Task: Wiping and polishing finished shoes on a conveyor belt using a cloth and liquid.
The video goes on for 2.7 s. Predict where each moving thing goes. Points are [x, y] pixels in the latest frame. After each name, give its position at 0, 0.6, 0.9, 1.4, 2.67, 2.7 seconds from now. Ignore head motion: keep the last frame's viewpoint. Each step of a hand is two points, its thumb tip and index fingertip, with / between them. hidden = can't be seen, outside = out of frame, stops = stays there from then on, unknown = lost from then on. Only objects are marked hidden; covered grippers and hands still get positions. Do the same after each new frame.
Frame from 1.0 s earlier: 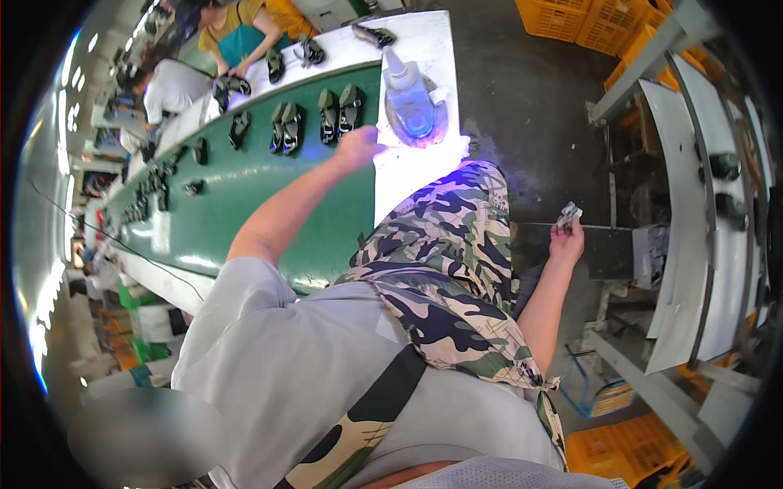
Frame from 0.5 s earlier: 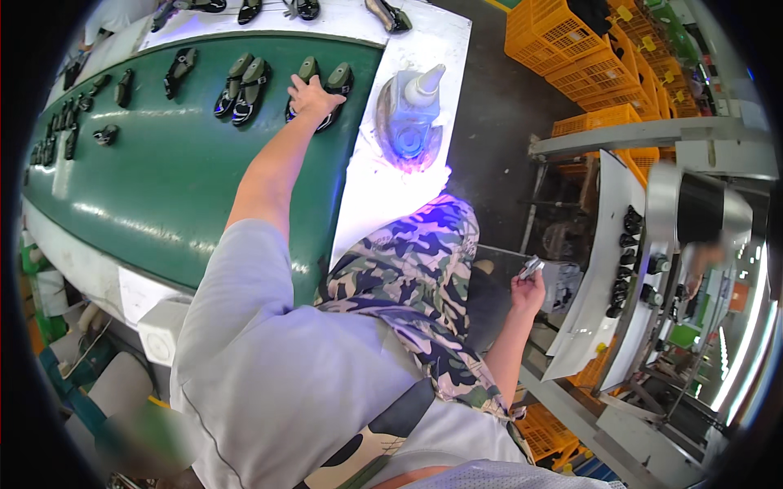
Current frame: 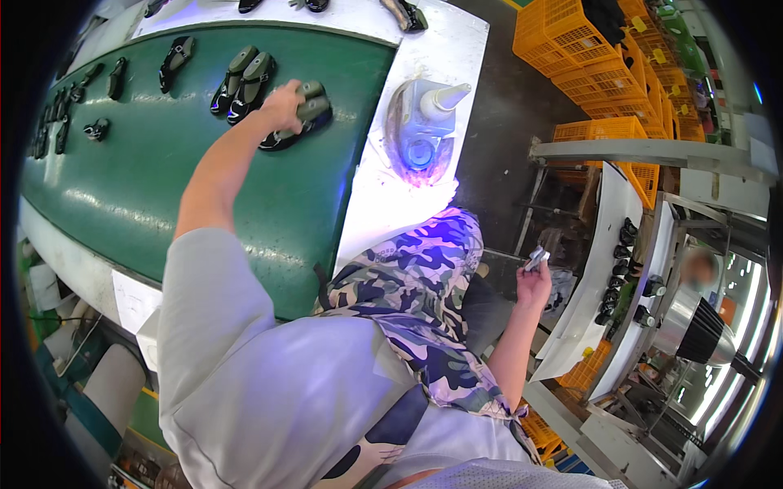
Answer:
small white cloth: [537, 258] [521, 228] [504, 211] [491, 206] [514, 227] [519, 227]
glossy black shoe on green last: [297, 98] [214, 177] [228, 175] [310, 198] [467, 245] [467, 245]
glossy black shoe on green last: [297, 125] [196, 193] [204, 195] stops
left hand: [297, 128]/[301, 107] [214, 199]/[207, 170] [238, 176]/[224, 181] [306, 211]/[304, 198] [428, 243]/[455, 212] [425, 248]/[452, 215]
right hand: [545, 261]/[542, 256] [530, 230]/[526, 224] [514, 213]/[510, 209] [498, 204]/[502, 211] [515, 240]/[524, 236] [518, 240]/[527, 236]

